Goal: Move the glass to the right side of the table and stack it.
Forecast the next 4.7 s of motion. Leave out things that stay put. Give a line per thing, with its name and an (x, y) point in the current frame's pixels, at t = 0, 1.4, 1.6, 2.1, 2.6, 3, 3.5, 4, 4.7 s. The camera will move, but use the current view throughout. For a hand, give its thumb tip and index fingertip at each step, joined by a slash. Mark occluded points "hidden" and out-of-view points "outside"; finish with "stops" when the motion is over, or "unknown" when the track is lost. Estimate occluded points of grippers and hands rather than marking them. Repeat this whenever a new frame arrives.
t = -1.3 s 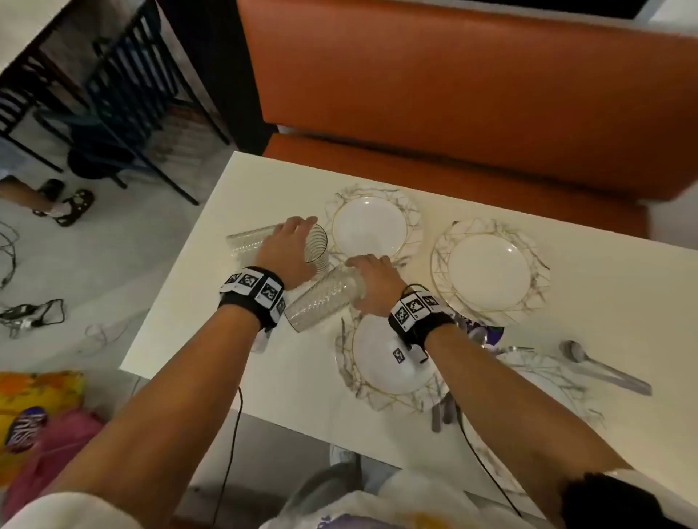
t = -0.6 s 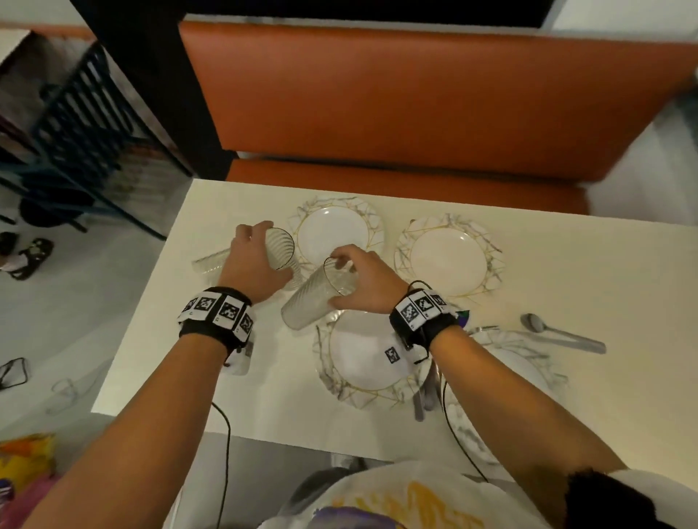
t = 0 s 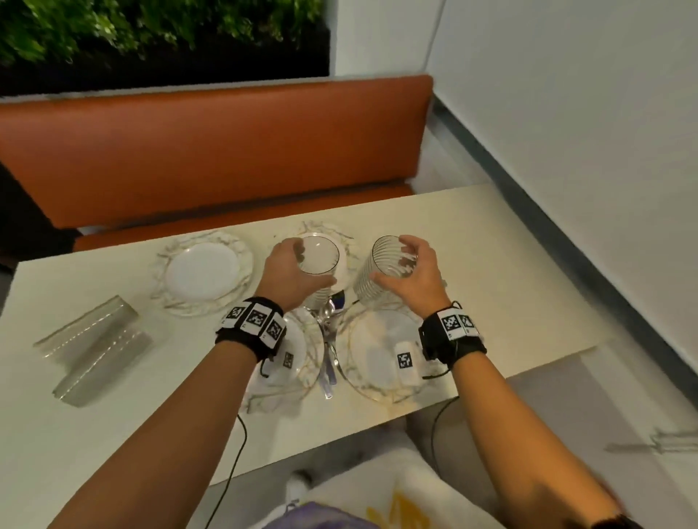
clear ribbed glass: (317, 265) (474, 210) (474, 207) stops
clear ribbed glass: (384, 267) (514, 198) (514, 192) stops
clear ribbed glass: (100, 368) (100, 368) (100, 368) (100, 368) (100, 368) (100, 368) (100, 368) (115, 353) (108, 338)
clear ribbed glass: (86, 327) (86, 327) (86, 327) (86, 327) (86, 327) (86, 327) (86, 327) (71, 332) (101, 265)
left hand: (336, 278)/(302, 242) (499, 212)/(470, 195) (498, 209)/(471, 194) (501, 210)/(460, 189) (418, 248)/(422, 243) (262, 301)/(266, 295) (104, 371)/(81, 357) (125, 376)/(93, 354) (122, 360)/(81, 342)
right hand: (372, 277)/(400, 240) (501, 209)/(517, 199) (500, 203)/(515, 192) (498, 216)/(520, 204) (454, 250)/(448, 246) (305, 283)/(297, 283) (151, 323)/(140, 330) (78, 326)/(53, 309) (99, 282)/(105, 238)

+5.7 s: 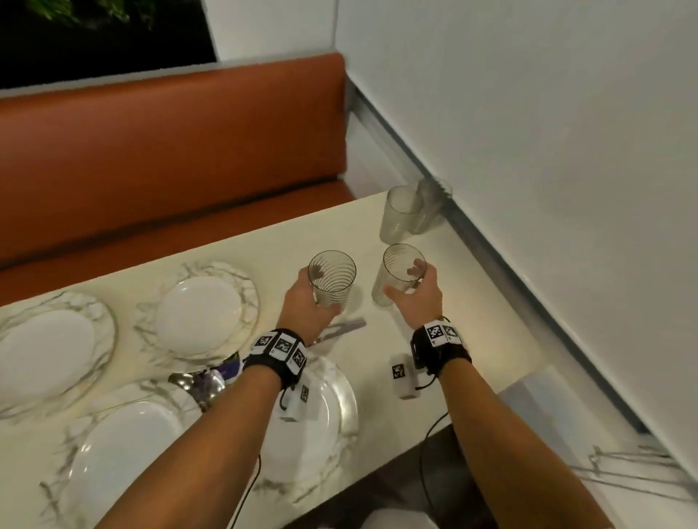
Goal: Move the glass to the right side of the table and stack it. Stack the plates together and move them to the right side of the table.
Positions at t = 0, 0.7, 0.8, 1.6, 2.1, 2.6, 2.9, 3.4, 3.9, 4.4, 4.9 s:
clear ribbed glass: (332, 279) (404, 248) (407, 245) (418, 245) stops
clear ribbed glass: (398, 273) (443, 234) (444, 232) (451, 226) stops
white marbled plate with gold lines: (292, 423) (292, 423) (292, 423) (292, 423) (292, 423) (300, 415) (284, 389) (171, 337) (96, 365) (93, 354) (120, 341)
white marbled plate with gold lines: (199, 314) (199, 314) (199, 314) (199, 314) (199, 314) (199, 314) (199, 314) (201, 312) (204, 310) (220, 295) (214, 284)
left hand: (340, 306)/(319, 274) (414, 268)/(398, 241) (417, 265)/(399, 238) (400, 272)/(387, 256) (253, 352)/(258, 345) (182, 408)/(187, 399) (177, 387)/(181, 385) (74, 366)/(90, 371) outside outside (26, 358)/(48, 361)
right hand: (385, 288)/(415, 263) (432, 254)/(452, 232) (434, 252)/(454, 230) (438, 274)/(448, 261) (340, 346)/(335, 339) (328, 385)/(343, 370) (314, 345)/(317, 329) (216, 313)/(228, 307) (241, 297)/(247, 282) (254, 270)/(257, 263) (257, 247)/(247, 236)

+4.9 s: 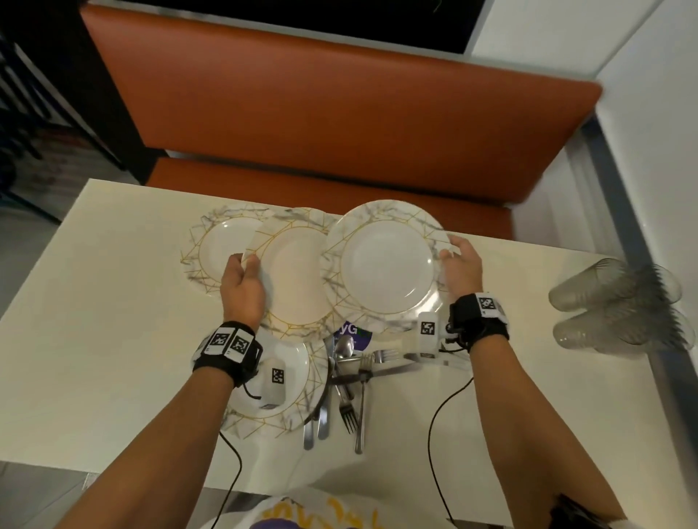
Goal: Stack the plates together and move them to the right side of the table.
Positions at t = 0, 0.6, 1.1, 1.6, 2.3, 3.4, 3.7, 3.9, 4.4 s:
white marbled plate with gold lines: (297, 273) (318, 291) (247, 271) (141, 271) (170, 269) (249, 288) (239, 304) (230, 309) (233, 310)
white marbled plate with gold lines: (387, 265) (320, 286) (251, 267) (153, 270) (183, 269) (260, 284) (244, 299) (233, 305) (235, 306)
white marbled plate with gold lines: (230, 249) (230, 249) (245, 251) (260, 254) (306, 243) (277, 278) (255, 294) (241, 299) (241, 300)
left hand: (251, 258)/(259, 266) (278, 278)/(253, 266) (203, 273)/(170, 285) (86, 262)/(74, 257) (126, 248)/(115, 250) (205, 277)/(179, 261) (192, 297)/(158, 282) (182, 305)/(146, 293) (189, 307)/(157, 294)
right hand: (446, 254)/(441, 239) (371, 258)/(373, 241) (299, 251)/(309, 235) (276, 259)/(302, 250) (337, 224)/(336, 211) (317, 271)/(321, 252) (322, 302)/(317, 300) (311, 339)/(319, 329) (307, 341)/(316, 335)

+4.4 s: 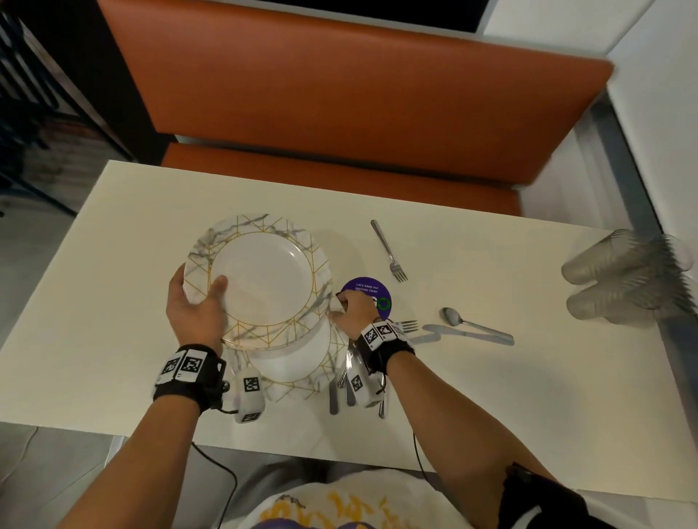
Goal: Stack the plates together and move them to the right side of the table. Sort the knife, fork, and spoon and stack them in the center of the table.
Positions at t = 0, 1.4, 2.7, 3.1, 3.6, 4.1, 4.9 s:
white marbled plate with gold lines: (260, 282) (302, 267) (486, 381) (540, 387) (579, 378) (587, 376) (597, 381)
white marbled plate with gold lines: (260, 280) (303, 265) (488, 380) (542, 386) (580, 378) (588, 377) (599, 380)
white marbled plate with gold lines: (261, 278) (303, 261) (493, 381) (548, 386) (587, 379) (593, 377) (600, 380)
white marbled plate with gold lines: (292, 354) (301, 273) (483, 381) (537, 388) (575, 379) (584, 377) (594, 382)
left hand: (221, 276)/(189, 264) (231, 264)/(230, 240) (460, 357)/(460, 319) (518, 367)/(505, 333) (545, 366)/(529, 339) (536, 354)/(532, 345) (344, 327)/(352, 325)
right hand: (330, 312)/(338, 308) (363, 242)/(367, 231) (540, 403)/(565, 398) (596, 410)/(613, 407) (633, 405)/(656, 397) (636, 399)/(667, 392) (394, 351)/(388, 343)

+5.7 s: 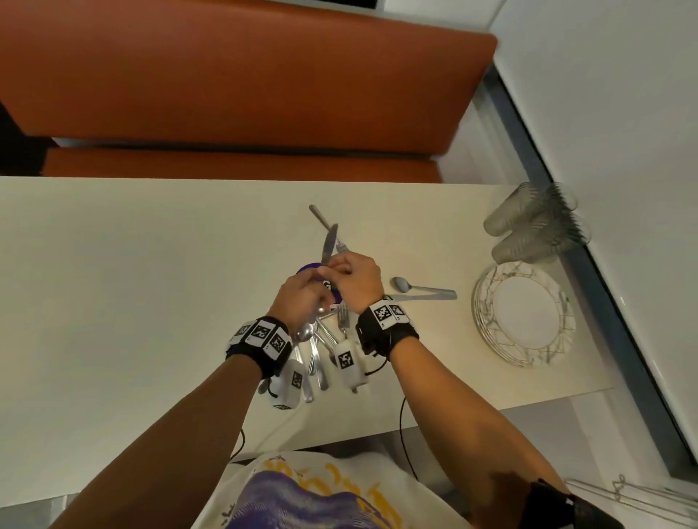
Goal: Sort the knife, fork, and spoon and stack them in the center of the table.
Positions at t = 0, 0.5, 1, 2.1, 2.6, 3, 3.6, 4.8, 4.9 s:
silver table knife: (328, 251) (331, 263) (345, 264) (363, 259) (357, 263) (314, 269) (244, 303) (239, 292) (241, 287)
silver table knife: (423, 297) (418, 296) (400, 312) (380, 245) (364, 259) (319, 265) (242, 301) (236, 290) (238, 286)
silver table knife: (318, 365) hidden hidden hidden hidden hidden hidden (309, 296) (314, 288)
left hand: (327, 290)/(335, 280) (333, 280)/(345, 285) (350, 278)/(359, 283) (363, 277)/(377, 277) (357, 281)/(370, 283) (307, 291)/(320, 307) (242, 325)/(241, 340) (230, 321)/(242, 330) (233, 315)/(247, 325)
right hand: (321, 268)/(327, 266) (412, 296)/(408, 300) (409, 318)/(407, 313) (376, 252)/(374, 252) (368, 245)/(363, 243) (330, 249)/(324, 247) (303, 331)/(299, 328) (310, 293)/(313, 299) (316, 280)/(316, 281)

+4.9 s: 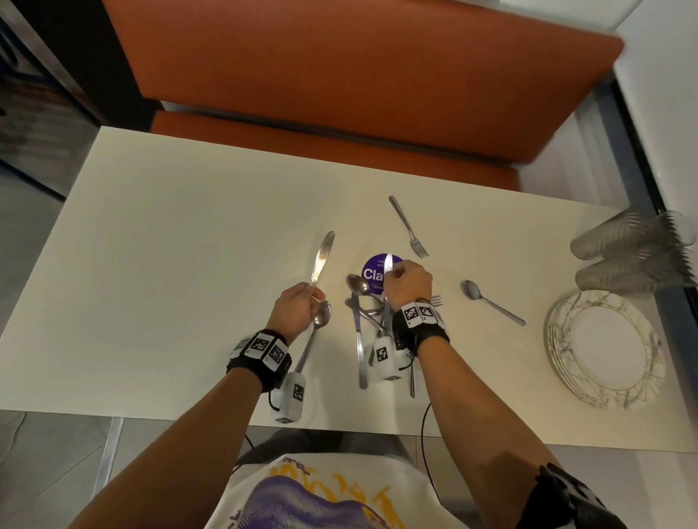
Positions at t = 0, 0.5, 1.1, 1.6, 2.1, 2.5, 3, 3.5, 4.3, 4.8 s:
silver table knife: (320, 265) (348, 244) (370, 257) (360, 264) (334, 282) (331, 284) (323, 285) (314, 283) (342, 269) (347, 267)
silver table knife: (321, 263) (352, 244) (371, 256) (361, 262) (335, 281) (333, 284) (326, 285) (317, 283) (343, 268) (349, 267)
silver table knife: (387, 278) (398, 249) (370, 263) (362, 260) (334, 284) (332, 286) (326, 287) (317, 285) (342, 271) (348, 270)
silver table knife: (359, 340) (359, 340) (359, 340) (359, 340) (359, 340) (359, 340) (359, 340) (347, 317) (374, 254) (354, 266)
left hand: (309, 290)/(321, 302) (342, 265)/(354, 279) (363, 281)/(378, 290) (346, 286)/(349, 301) (327, 307)/(325, 322) (325, 310)/(326, 322) (313, 312)/(318, 320) (303, 306)/(311, 318) (343, 292)/(338, 312) (340, 288)/(345, 305)
right hand: (390, 271)/(389, 273) (417, 220)/(411, 219) (387, 239)/(384, 238) (375, 248)/(375, 229) (367, 333)/(366, 326) (378, 319)/(383, 304) (350, 323)/(363, 321) (344, 329)/(351, 330) (373, 265)/(368, 260) (355, 269)/(354, 273)

